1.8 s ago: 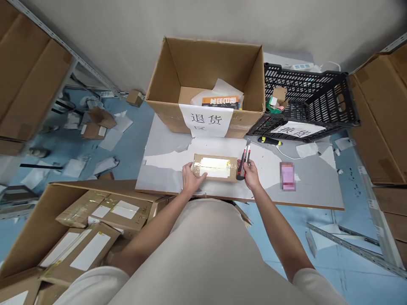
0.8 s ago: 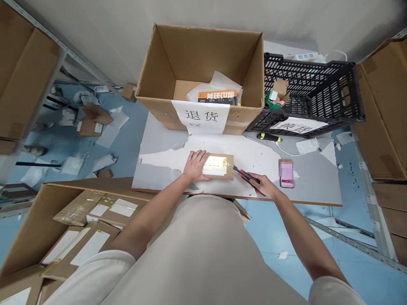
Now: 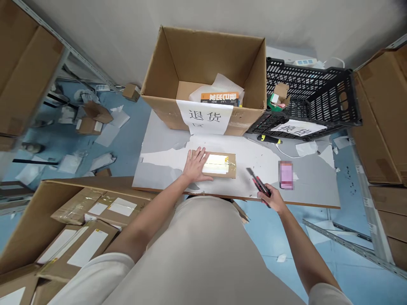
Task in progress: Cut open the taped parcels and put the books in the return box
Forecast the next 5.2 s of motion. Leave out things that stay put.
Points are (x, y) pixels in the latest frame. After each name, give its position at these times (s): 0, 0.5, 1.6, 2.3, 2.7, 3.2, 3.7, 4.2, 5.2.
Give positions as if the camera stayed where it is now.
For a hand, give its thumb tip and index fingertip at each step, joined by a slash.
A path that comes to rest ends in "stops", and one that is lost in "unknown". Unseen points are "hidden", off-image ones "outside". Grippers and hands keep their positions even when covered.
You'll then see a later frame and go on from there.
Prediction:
small taped cardboard parcel: (215, 164) (214, 164) (215, 177) (216, 169) (216, 170) (219, 173) stops
red and black utility knife: (259, 184) (242, 168) (248, 171) (210, 169) (209, 170) (253, 181) (254, 188) (251, 189) (250, 196)
left hand: (211, 179)/(209, 153) (196, 165)/(192, 155) (194, 171)/(193, 178) (202, 181)/(206, 176) (201, 182)/(205, 177) (203, 182)/(207, 178) (210, 186)/(210, 171) (216, 187)/(218, 161) (218, 185)/(219, 161)
right hand: (256, 191)/(257, 190) (238, 173)/(238, 170) (242, 177)/(243, 175) (215, 175)/(213, 169) (219, 173)/(213, 168) (265, 185)/(257, 179) (257, 191)/(254, 185) (251, 191)/(248, 183) (248, 197)/(245, 190)

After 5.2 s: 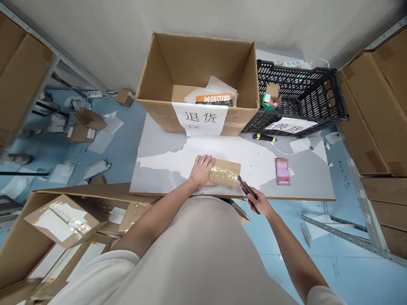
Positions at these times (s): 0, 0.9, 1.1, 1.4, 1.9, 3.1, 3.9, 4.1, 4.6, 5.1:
small taped cardboard parcel: (220, 172) (220, 172) (216, 165) (213, 167) (216, 167) (214, 165) (214, 166) (214, 167) (212, 164) (211, 167)
red and black utility knife: (249, 193) (251, 204) (246, 193) (223, 177) (231, 190) (244, 175) (249, 184) (254, 175) (240, 167) (239, 175)
left hand: (217, 184)/(217, 160) (217, 184)/(216, 159) (219, 178)/(210, 155) (204, 174)/(201, 164) (209, 160)/(205, 145) (208, 180)/(206, 154) (207, 179)/(206, 154) (209, 180)/(206, 155) (203, 176)/(210, 168) (204, 180)/(211, 173)
right hand: (247, 194)/(244, 188) (252, 205)/(250, 201) (246, 194)/(245, 191) (230, 173)/(226, 170) (233, 188)/(231, 186) (242, 179)/(241, 182) (248, 187)/(250, 191) (254, 180)/(253, 182) (240, 173)/(248, 164) (219, 157)/(219, 155)

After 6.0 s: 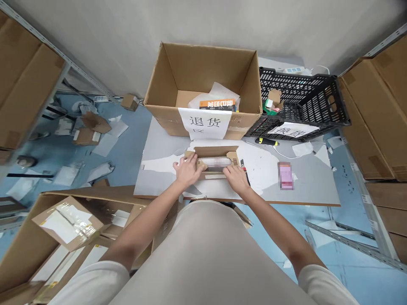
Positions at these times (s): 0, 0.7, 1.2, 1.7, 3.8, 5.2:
small taped cardboard parcel: (214, 164) (218, 171) (221, 163) (220, 166) hidden (205, 181)
green and yellow book: hidden hidden hidden hidden (228, 167) (221, 155)
white foam wrapping sheet: (215, 163) (215, 163) (215, 163) (215, 163) (221, 168) (158, 124)
left hand: (200, 164)/(196, 154) (205, 174)/(207, 161) (212, 168)/(213, 169) (203, 174)/(203, 147) unknown
right hand: (227, 174)/(223, 172) (222, 177)/(220, 179) (234, 173)/(232, 174) (237, 175)/(237, 162) (247, 173)/(248, 164) (242, 167)/(242, 154)

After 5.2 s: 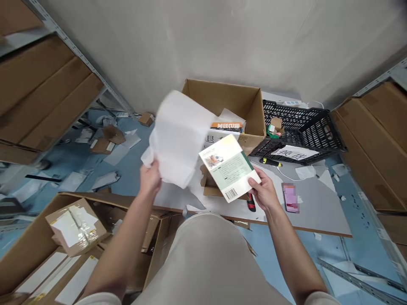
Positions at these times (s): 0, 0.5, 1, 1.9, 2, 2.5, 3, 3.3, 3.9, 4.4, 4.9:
green and yellow book: (230, 168) (236, 172) (219, 173) (225, 187) (226, 186) (220, 174) (226, 173) (234, 183) (227, 174) (227, 125) hidden
white foam wrapping sheet: (178, 138) (169, 173) stops
left hand: (160, 160)/(158, 155) (179, 187)/(174, 179) (216, 205)/(215, 175) (207, 192)/(211, 181) (207, 189)/(210, 178) (193, 182)/(215, 179) (202, 187)/(205, 182) (216, 191)/(219, 194) (204, 190)/(209, 188) (189, 183)/(194, 182) (184, 194)/(184, 188)
right hand: (248, 179)/(248, 168) (250, 188)/(253, 177) (230, 193)/(231, 181) (249, 166)/(243, 161) (251, 165)/(245, 161) (244, 161)/(242, 159) (251, 156)/(245, 155) (250, 157)/(242, 148) (249, 153)/(243, 154) (256, 119)/(251, 122) unknown

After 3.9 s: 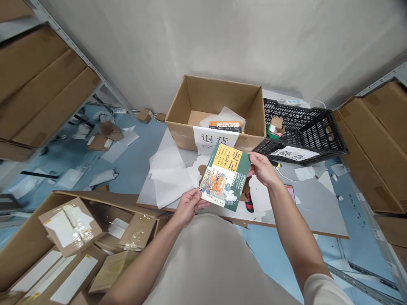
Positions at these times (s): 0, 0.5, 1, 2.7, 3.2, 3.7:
small taped cardboard parcel: (224, 183) (224, 183) (224, 183) outside (266, 273) hidden
green and yellow book: (225, 176) (227, 126) hidden hidden hidden hidden
white foam wrapping sheet: (171, 173) (171, 173) (169, 172) hidden (308, 298) (260, 252)
left hand: (202, 193)/(207, 191) (186, 184)/(192, 183) (182, 193)/(182, 188) unknown
right hand: (249, 156)/(243, 155) (257, 119)/(252, 122) unknown

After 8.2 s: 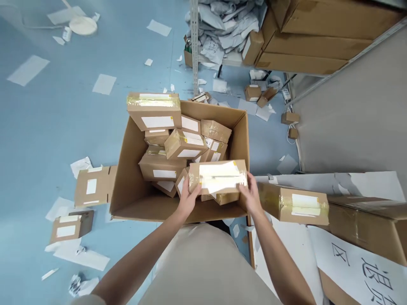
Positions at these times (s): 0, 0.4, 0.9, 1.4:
taped parcel with white label: (218, 177) (251, 235) (302, 242) (298, 233)
left hand: (200, 184)/(192, 171) (221, 245)/(221, 216) (292, 256)/(278, 227) (282, 241)/(271, 220)
right hand: (240, 183)/(245, 170) (279, 258)/(285, 234) (328, 257)/(326, 244) (325, 248)/(333, 244)

